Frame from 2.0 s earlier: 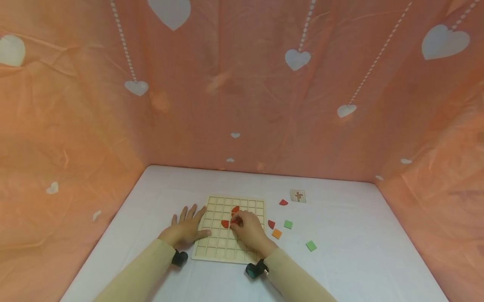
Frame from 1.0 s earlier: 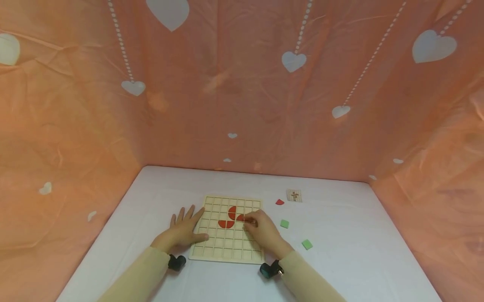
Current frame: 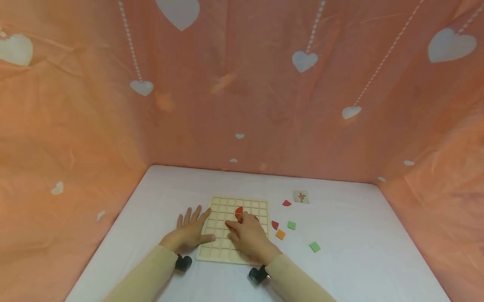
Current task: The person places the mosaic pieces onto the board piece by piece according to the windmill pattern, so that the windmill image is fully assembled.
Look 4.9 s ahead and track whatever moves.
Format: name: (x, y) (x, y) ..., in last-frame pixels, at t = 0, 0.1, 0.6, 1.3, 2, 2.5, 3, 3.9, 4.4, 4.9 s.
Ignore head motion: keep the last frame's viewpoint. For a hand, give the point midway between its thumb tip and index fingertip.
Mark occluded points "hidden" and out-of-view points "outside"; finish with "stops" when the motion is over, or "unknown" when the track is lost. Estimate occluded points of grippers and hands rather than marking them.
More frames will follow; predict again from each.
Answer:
red quarter-circle piece: (275, 225) (275, 225) (275, 225) (275, 224) (274, 224) (274, 225) (273, 223) (253, 226) (248, 224) (247, 223)
right hand: (224, 228) (226, 228) (250, 219) (272, 225) (272, 227) (271, 226) (270, 224) (249, 228) (239, 227) (242, 225)

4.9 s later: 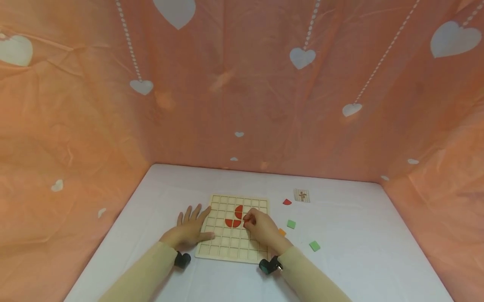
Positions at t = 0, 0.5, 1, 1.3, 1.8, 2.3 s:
right hand: (241, 223) (240, 226) (241, 226) (250, 225) (284, 202) (280, 206)

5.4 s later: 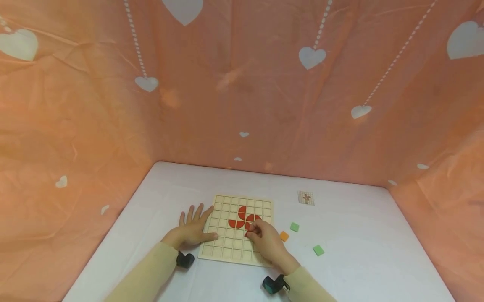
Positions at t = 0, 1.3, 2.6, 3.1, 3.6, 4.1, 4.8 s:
green square piece: (294, 227) (294, 227) (294, 227) (294, 227) (295, 228) (294, 228) (262, 227)
right hand: (246, 233) (246, 230) (285, 222) (292, 230) (294, 230) (295, 230) (261, 230)

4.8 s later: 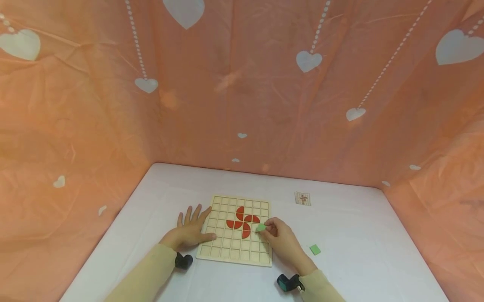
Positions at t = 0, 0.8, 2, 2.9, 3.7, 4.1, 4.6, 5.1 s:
green square piece: (260, 227) (238, 234) stops
orange square piece: (281, 237) (281, 237) hidden (281, 236) (281, 236) (281, 237) (266, 236) (244, 240)
right hand: (260, 230) (237, 235) (252, 235) (278, 238) (279, 239) (279, 239) (263, 238) (242, 242)

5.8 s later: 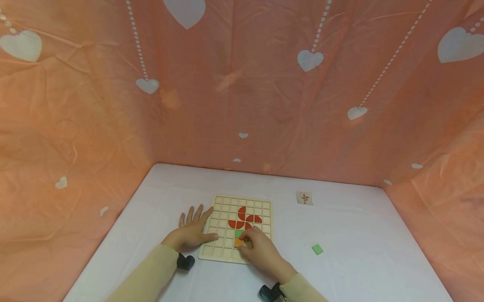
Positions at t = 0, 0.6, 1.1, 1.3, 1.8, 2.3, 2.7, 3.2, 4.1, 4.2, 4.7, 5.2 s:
green square piece: (318, 249) (318, 249) (318, 249) (318, 249) (317, 249) (317, 249) (317, 249) (317, 248) (306, 247) (302, 246) (267, 243) (241, 250)
right hand: (236, 245) (235, 244) (237, 244) (253, 240) (304, 240) (317, 249) (316, 249) (314, 251) (304, 249) (300, 247) (265, 243) (239, 250)

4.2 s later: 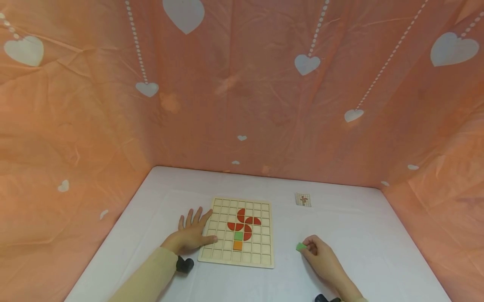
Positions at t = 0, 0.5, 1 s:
green square piece: (301, 247) (267, 245) (240, 251)
right hand: (299, 248) (265, 245) (238, 252)

